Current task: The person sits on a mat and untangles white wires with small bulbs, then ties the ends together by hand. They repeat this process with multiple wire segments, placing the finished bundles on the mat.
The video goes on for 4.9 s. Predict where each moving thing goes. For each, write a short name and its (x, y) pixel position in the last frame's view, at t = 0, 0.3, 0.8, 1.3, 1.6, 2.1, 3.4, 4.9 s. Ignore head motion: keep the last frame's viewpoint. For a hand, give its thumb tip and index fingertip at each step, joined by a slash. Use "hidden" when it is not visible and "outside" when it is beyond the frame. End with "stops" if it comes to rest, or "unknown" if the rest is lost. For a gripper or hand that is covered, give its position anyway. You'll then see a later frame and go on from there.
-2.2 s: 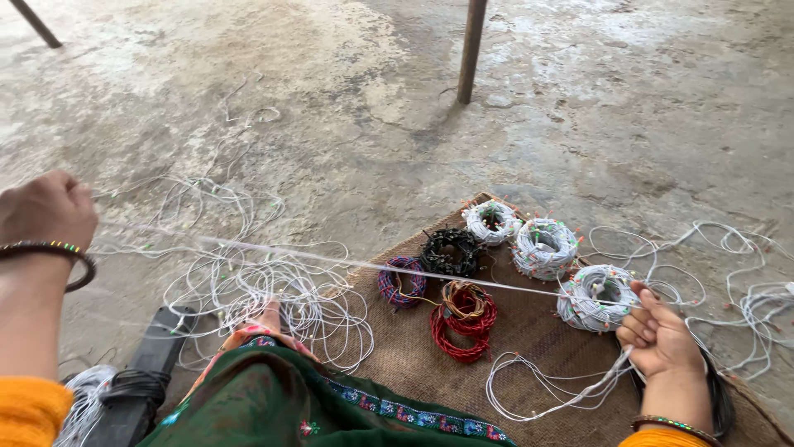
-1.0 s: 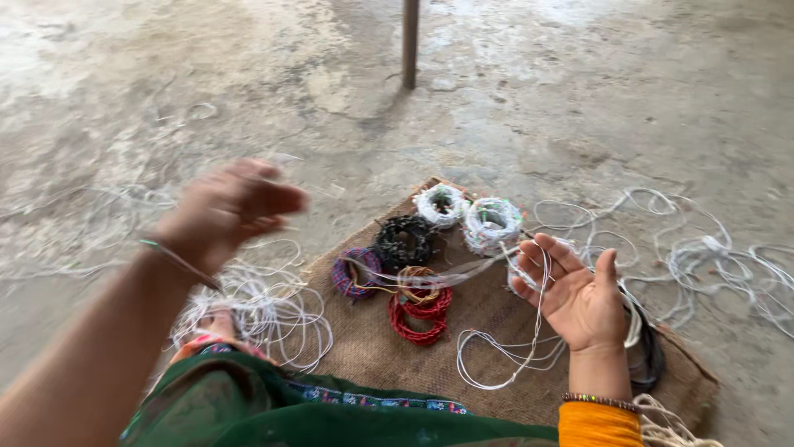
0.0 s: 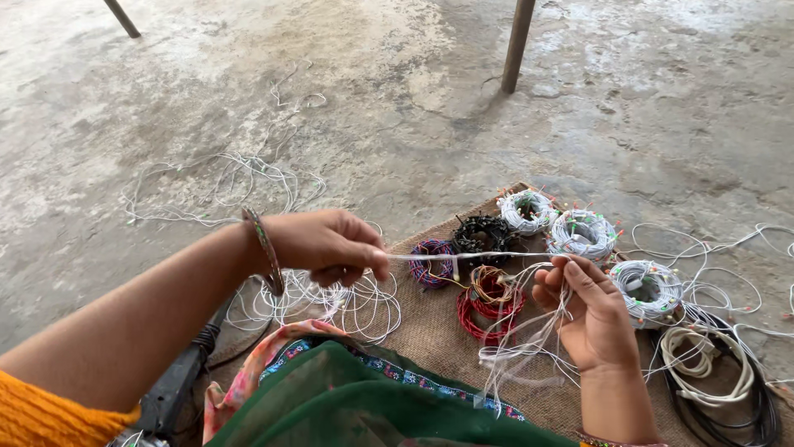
white wire with small bulbs: (533, 292) (518, 294) (491, 283) (496, 296) (535, 283) (540, 289) (519, 271) (449, 302)
left hand: (383, 260)/(377, 284) (400, 211)/(400, 226) (360, 219)/(364, 232) (307, 140)/(316, 154) (243, 132)/(251, 143) (257, 204)/(257, 200) (448, 313)/(448, 264) (432, 294)/(440, 285)
right hand: (571, 268)/(561, 262) (558, 268)/(546, 261) (513, 272)/(499, 267) (513, 307)/(504, 297) (567, 273)/(551, 280) (572, 267)/(558, 275) (587, 262)/(568, 268) (470, 308)/(457, 306)

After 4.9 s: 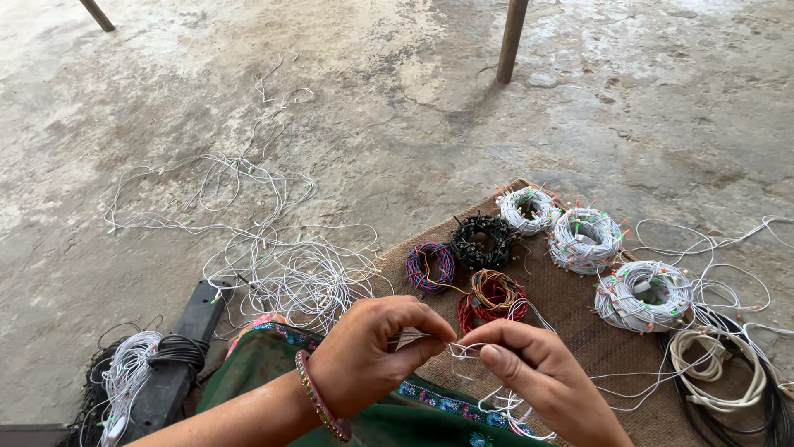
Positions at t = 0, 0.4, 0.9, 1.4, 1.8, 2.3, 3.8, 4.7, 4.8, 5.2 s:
white wire with small bulbs: (459, 350) (466, 354) (470, 356) (465, 352) (467, 348) (472, 352) (474, 345) (475, 349) stops
left hand: (440, 347)/(450, 337) (442, 358)/(455, 338) (456, 355)/(454, 346) (457, 345)/(452, 338) (450, 328)/(449, 332) (465, 340)/(469, 340) (465, 343)/(465, 342) (466, 351)/(467, 345) (465, 357)/(470, 352) (471, 377)/(469, 350)
right hand: (483, 354)/(467, 347) (486, 358)/(481, 364) (487, 356)/(478, 362) (469, 360)/(472, 346) (488, 353)/(485, 345) (482, 347)/(476, 342) (486, 359)/(482, 325) (485, 356)/(476, 349) (488, 352)/(478, 349) (487, 351)/(483, 347)

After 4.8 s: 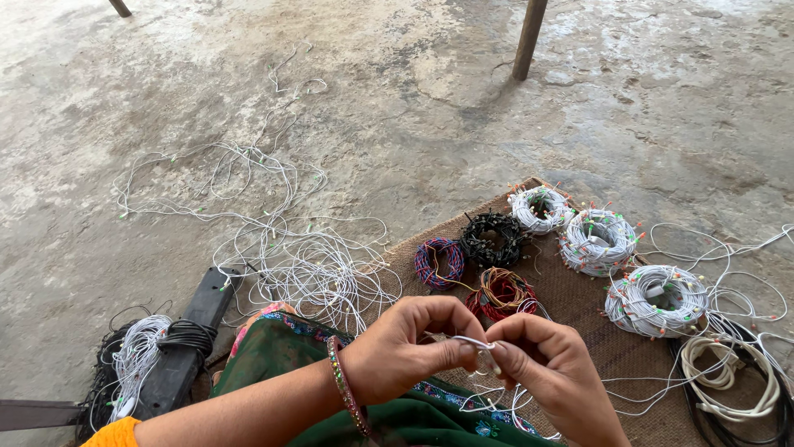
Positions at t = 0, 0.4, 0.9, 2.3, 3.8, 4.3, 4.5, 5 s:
white wire with small bulbs: (485, 349) (481, 347) (477, 352) (476, 353) (477, 347) (467, 352) (467, 350) (471, 344)
left hand: (473, 352)/(478, 348) (479, 372)/(477, 345) (476, 363)/(479, 349) (459, 376)/(457, 368) (449, 352)/(448, 344) (458, 350)/(451, 344) stops
right hand: (496, 348)/(485, 345) (495, 347)/(490, 343) (490, 345)/(481, 351) (510, 328)/(501, 329) (503, 341)/(494, 339) (474, 360)/(472, 344) (480, 350)/(472, 346) (486, 339)/(477, 338)

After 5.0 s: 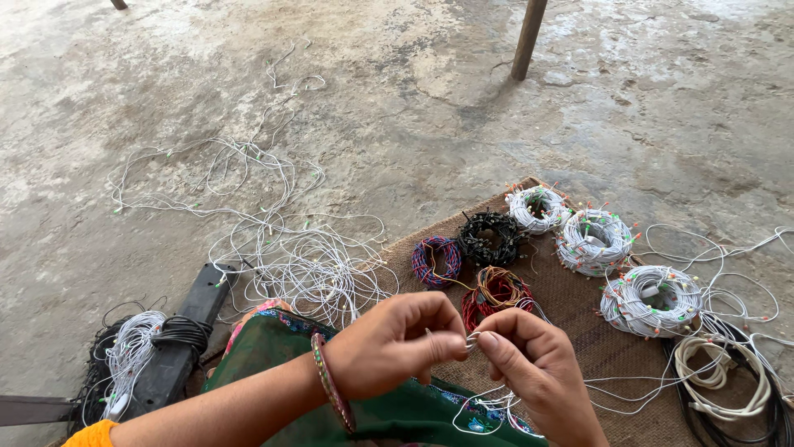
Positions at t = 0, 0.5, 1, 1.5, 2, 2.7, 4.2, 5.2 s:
left hand: (459, 346)/(456, 345) (454, 334)/(452, 340) (448, 334)/(443, 335) (458, 351)/(451, 348) (456, 338)/(447, 334) (443, 357)/(458, 343) (455, 340)/(446, 335) (448, 355)/(470, 342)
right hand: (487, 338)/(477, 336) (488, 336)/(480, 335) (508, 329)/(471, 336) (483, 346)/(469, 351) (490, 338)/(477, 348) (492, 338)/(479, 345) (492, 338)/(473, 346) (514, 316)/(499, 315)

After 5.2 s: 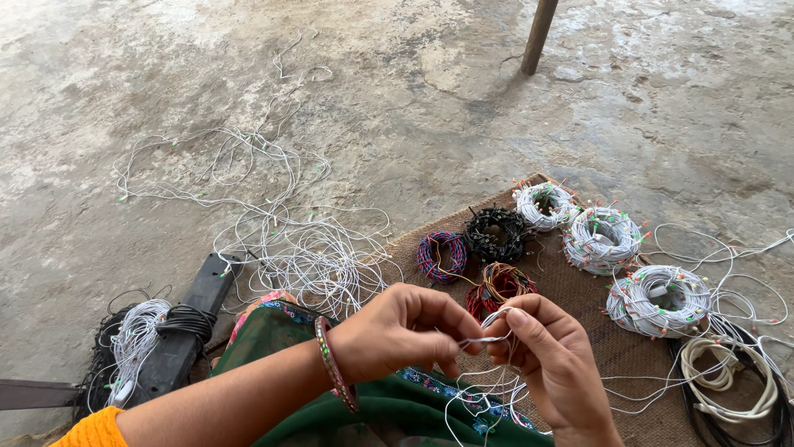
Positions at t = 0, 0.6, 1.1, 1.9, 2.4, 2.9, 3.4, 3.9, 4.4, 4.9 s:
white wire with small bulbs: (491, 338) (481, 337) (466, 353) (496, 308) (498, 304) (500, 316) (480, 349) (474, 312) stops
left hand: (454, 349)/(476, 337) (462, 351)/(462, 341) (459, 347)/(455, 343) (445, 298)/(443, 292) (444, 320)/(441, 314) (446, 321)/(452, 318) (455, 340)/(463, 339) (449, 303)/(458, 298) stops
right hand: (521, 312)/(506, 310) (510, 314)/(495, 314) (467, 368)/(462, 342) (549, 301)/(552, 278) (560, 300)/(563, 277) (556, 310)/(547, 286) (502, 342)/(486, 324) (468, 338)/(481, 312) (501, 318)/(461, 330) (490, 329)/(481, 322)

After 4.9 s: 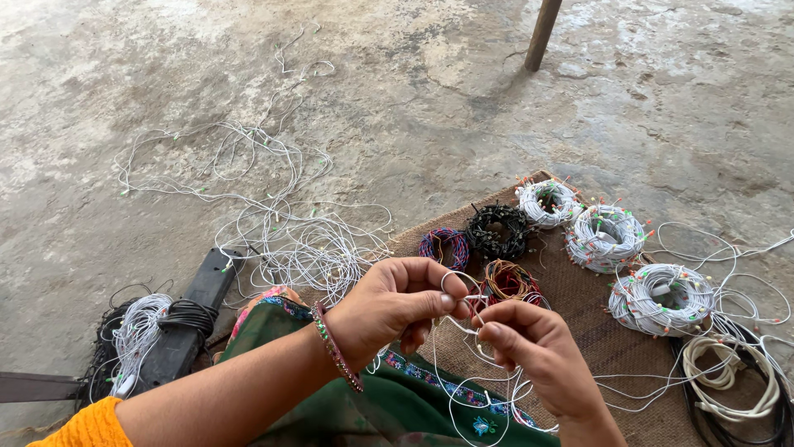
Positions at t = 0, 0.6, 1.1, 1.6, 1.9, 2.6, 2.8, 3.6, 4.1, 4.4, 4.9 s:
white wire with small bulbs: (474, 313) (469, 272) (461, 275) (482, 277) (484, 268) (472, 272) (466, 270) (495, 268) (428, 289) (448, 294) (453, 300)
left hand: (450, 297)/(457, 292) (420, 248)/(427, 243) (378, 245)/(386, 241) (385, 261)/(386, 255) (386, 261)/(389, 253) (379, 256)/(383, 248) (377, 253)/(378, 246) (374, 254)/(375, 247) (403, 279)/(405, 269) (412, 267)/(417, 273) (392, 251)/(412, 275)
right hand: (492, 328)/(482, 321) (453, 331)/(461, 287) (533, 305)/(519, 305) (583, 301)/(567, 309) (571, 306)/(555, 306) (554, 303)/(542, 301) (538, 301)/(539, 298) (643, 282)/(650, 273) (419, 347)/(443, 278) (465, 329)/(480, 280) (480, 332)/(490, 292)

